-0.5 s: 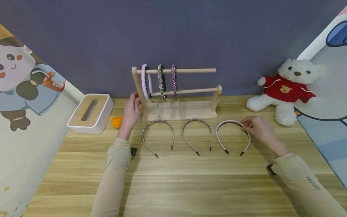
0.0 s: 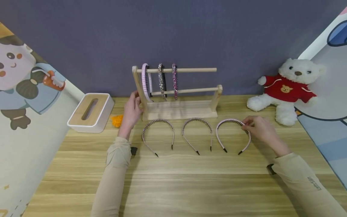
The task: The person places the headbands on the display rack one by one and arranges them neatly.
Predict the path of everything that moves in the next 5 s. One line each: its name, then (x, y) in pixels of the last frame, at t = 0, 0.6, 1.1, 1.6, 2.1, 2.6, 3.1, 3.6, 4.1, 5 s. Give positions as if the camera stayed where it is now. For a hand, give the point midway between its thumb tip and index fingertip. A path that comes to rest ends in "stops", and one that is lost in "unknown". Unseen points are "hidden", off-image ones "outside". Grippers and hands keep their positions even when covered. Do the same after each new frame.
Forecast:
light pink padded headband: (232, 120) (232, 118) (233, 113) (236, 103) (235, 90) (233, 78) (231, 65) (223, 57) (204, 56) (187, 65)
right hand: (244, 126) (247, 124) (249, 121) (253, 113) (256, 104) (252, 95) (249, 86) (237, 80) (216, 78) (193, 84)

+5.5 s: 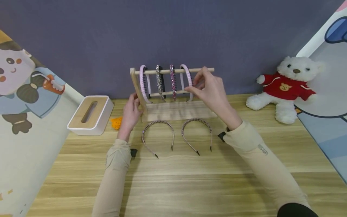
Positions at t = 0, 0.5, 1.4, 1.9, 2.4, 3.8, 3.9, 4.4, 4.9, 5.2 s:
thin pink toothed headband: (196, 119) (196, 119) (196, 119) (197, 118) (202, 112) (222, 92) (223, 90) (228, 80) (230, 64) (227, 56)
right hand: (193, 85) (202, 102) (207, 124) (209, 124) (214, 118) (238, 103) (239, 102) (244, 93) (245, 82) (241, 75)

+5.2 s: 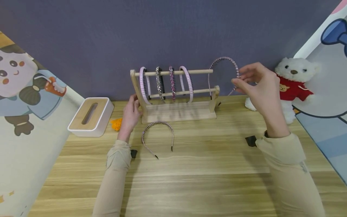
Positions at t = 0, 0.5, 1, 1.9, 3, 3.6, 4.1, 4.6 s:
thin pink toothed headband: (225, 58) (217, 50) (207, 50) (196, 67) stops
right hand: (239, 76) (229, 70) (219, 70) (204, 84) (203, 92) (172, 123) (168, 126) (170, 126)

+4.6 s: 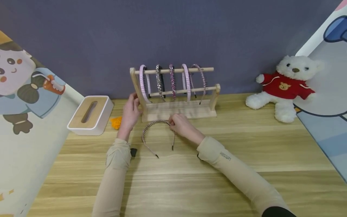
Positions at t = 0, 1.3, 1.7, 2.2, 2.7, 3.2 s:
thin pink toothed headband: (158, 121) (195, 105) (206, 99) (226, 87) (235, 70) (229, 51)
right hand: (170, 125) (211, 117) (225, 113) (246, 107) (254, 94) (243, 75)

